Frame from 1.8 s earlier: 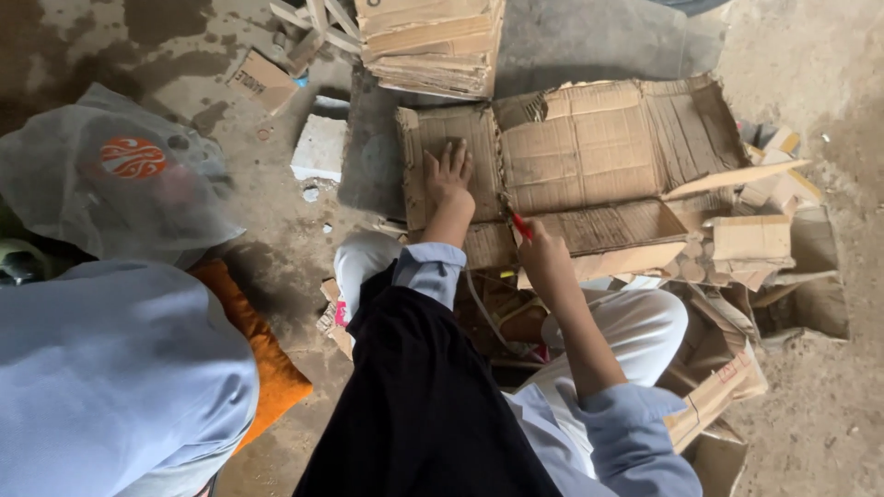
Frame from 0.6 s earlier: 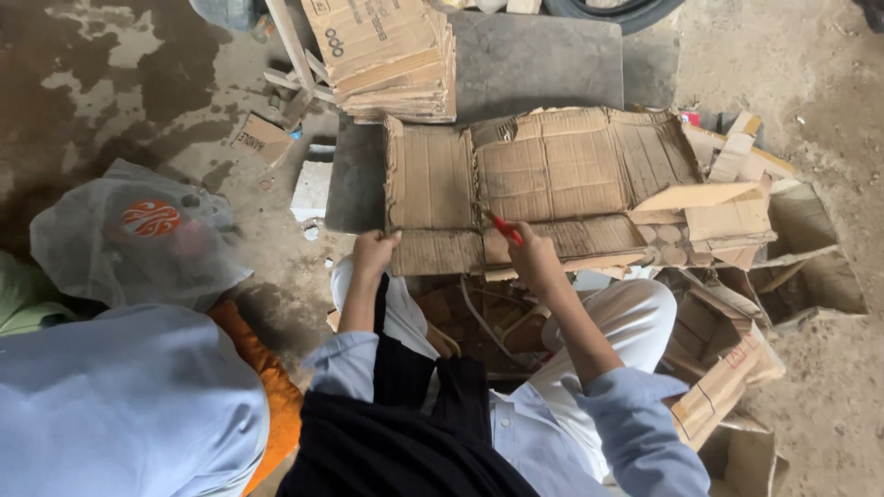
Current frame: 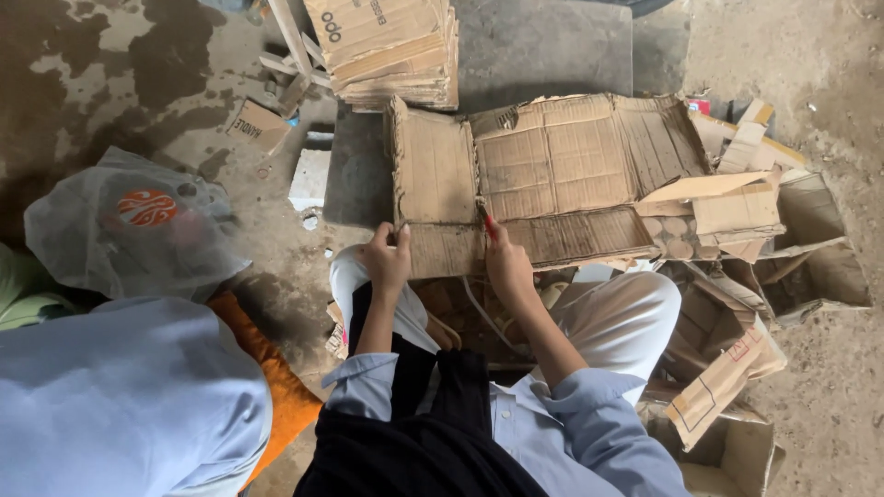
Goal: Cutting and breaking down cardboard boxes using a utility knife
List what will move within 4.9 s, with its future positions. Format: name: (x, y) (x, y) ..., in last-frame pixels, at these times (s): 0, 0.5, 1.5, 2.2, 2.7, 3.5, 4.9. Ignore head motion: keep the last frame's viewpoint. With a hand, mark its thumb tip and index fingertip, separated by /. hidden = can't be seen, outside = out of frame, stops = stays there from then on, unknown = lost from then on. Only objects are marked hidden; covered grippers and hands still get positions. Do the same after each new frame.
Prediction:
red utility knife: (490, 224) (485, 239) hidden hidden hidden hidden (592, 162)
large flattened cardboard box: (573, 173) (578, 182) (500, 139) (460, 122) stops
small cardboard panel with flaps: (437, 182) (436, 176) (309, 166) (206, 109) (235, 145) (88, 22) (718, 184)
left hand: (406, 230)/(401, 239) (394, 219)/(394, 227) (231, 128)/(232, 136) (55, 74)/(98, 108) (167, 95)/(163, 99) outside (536, 182)/(518, 168)
right hand: (493, 243)/(490, 222) (495, 270)/(489, 243) (508, 269)/(494, 240) (516, 269)/(496, 233) (475, 246)/(466, 218) (485, 257)/(474, 224) (589, 203)/(601, 168)

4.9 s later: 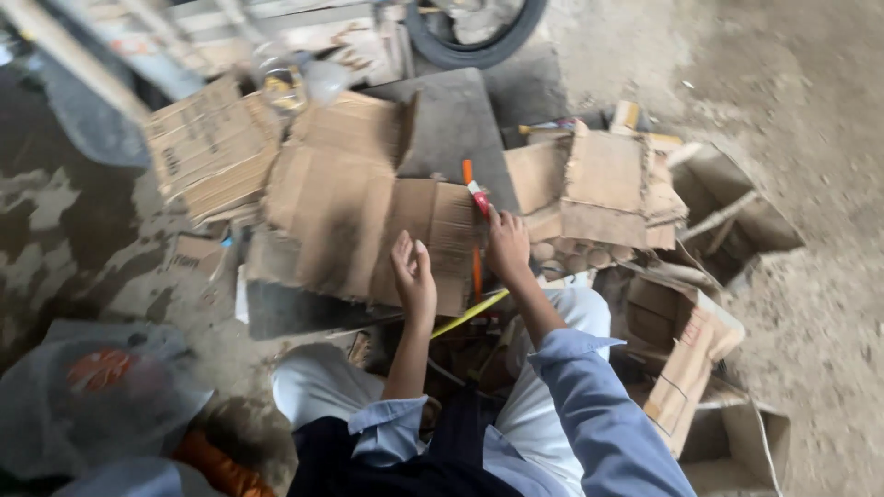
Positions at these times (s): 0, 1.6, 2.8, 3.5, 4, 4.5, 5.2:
red utility knife: (481, 202) (486, 205) (487, 203) (519, 263) (522, 276) (524, 276) (482, 282)
large flattened cardboard box: (362, 207) (362, 207) (366, 212) (318, 246) (174, 221) (202, 184) (353, 229)
left hand: (418, 243)/(403, 234) (351, 313)/(404, 309) (268, 202)/(267, 201) (222, 241)/(210, 237) (45, 253)/(39, 269) outside (279, 253)/(275, 254)
right hand: (492, 237)/(490, 204) (483, 247)/(484, 227) (480, 231)/(496, 232) (506, 293)/(513, 289) (510, 304)/(516, 301) (512, 307)/(519, 303) (502, 304)/(492, 303)

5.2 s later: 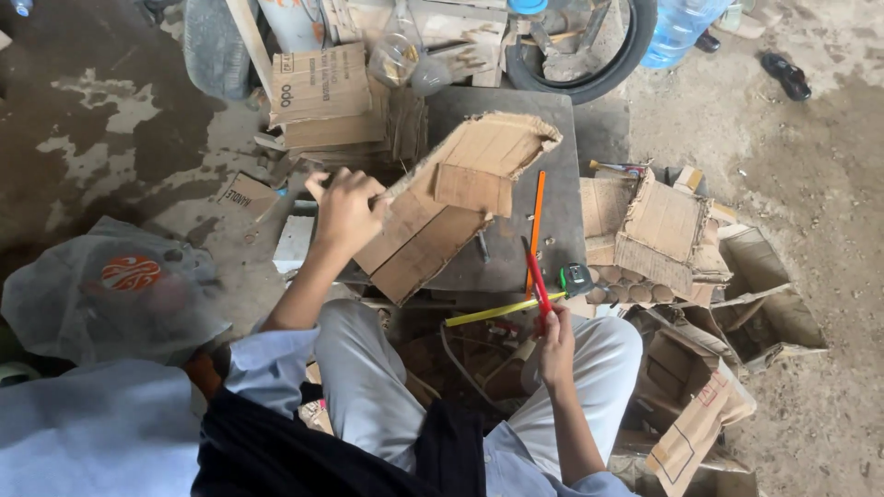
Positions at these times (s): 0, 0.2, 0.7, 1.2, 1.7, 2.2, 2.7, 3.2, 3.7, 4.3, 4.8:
red utility knife: (539, 284) (497, 274) (511, 277) (503, 221) (485, 200) (479, 184) (474, 176) (477, 196) stops
large flattened cardboard box: (442, 200) (433, 204) (434, 185) (439, 214) (439, 226) (439, 227) (439, 221) (435, 230) stops
left hand: (381, 198)/(379, 197) (383, 208)/(371, 188) (434, 126)/(415, 113) (446, 150)/(449, 146) (462, 173)/(459, 167) (459, 177)/(461, 168) stops
right hand: (554, 309)/(542, 307) (521, 296)/(510, 292) (511, 301)/(504, 290) (502, 247)/(509, 243) (488, 224)/(493, 197) (483, 207)/(477, 182) (479, 200)/(474, 177) (477, 210)/(479, 191) (485, 219)/(485, 197) (482, 209)/(481, 190) (483, 216)/(482, 196)

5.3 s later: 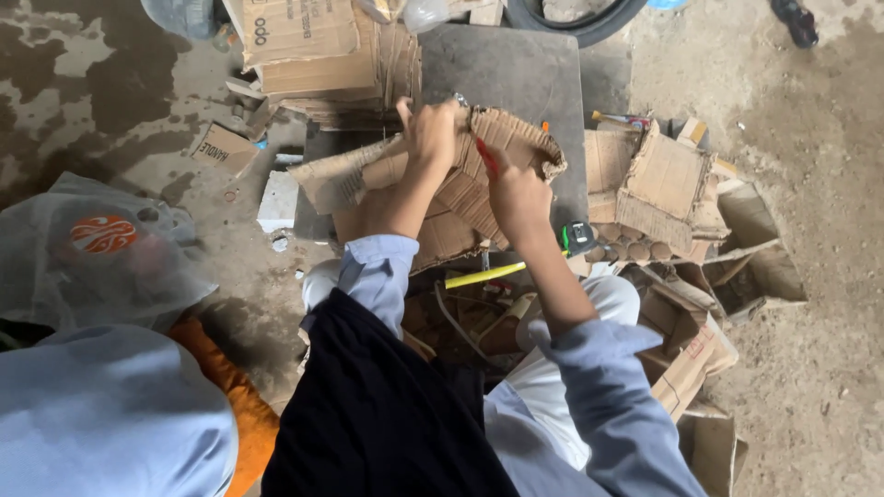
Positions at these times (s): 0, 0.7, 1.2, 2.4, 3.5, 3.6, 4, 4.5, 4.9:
red utility knife: (488, 157) (479, 152) (482, 139) (488, 150) (471, 140) (476, 149) (476, 143) (482, 168) (470, 147)
right hand: (488, 168)/(484, 150) (478, 150)/(476, 138) (478, 141)/(479, 137) (493, 167)/(488, 142) (474, 157)/(469, 143) (476, 160)/(470, 144) (477, 154)/(473, 144) (486, 178)/(480, 160) (471, 152)/(470, 148)

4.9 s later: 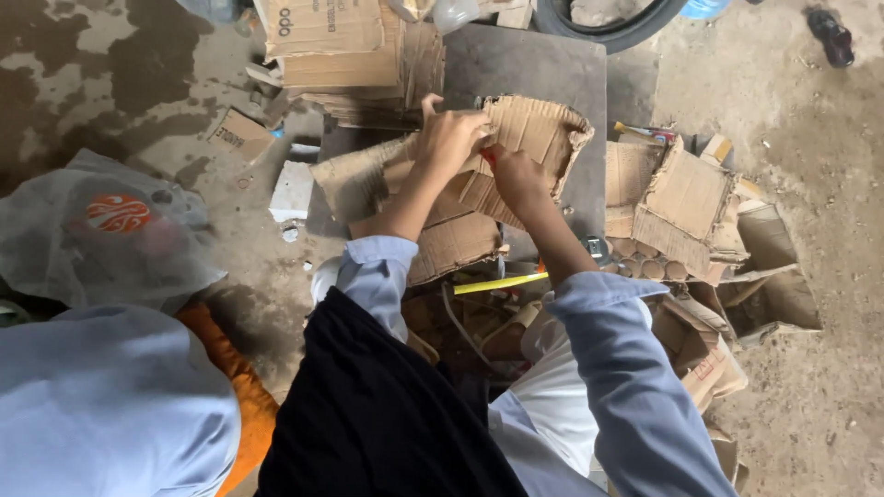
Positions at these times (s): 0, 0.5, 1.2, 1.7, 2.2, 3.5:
red utility knife: (489, 156) (500, 173) (496, 177) (491, 172) (485, 170) (491, 181)
right hand: (489, 161)/(490, 156) (502, 185)/(503, 168) (498, 182)/(500, 177) (487, 178)/(490, 172) (484, 182)/(486, 171) (490, 188)/(486, 175)

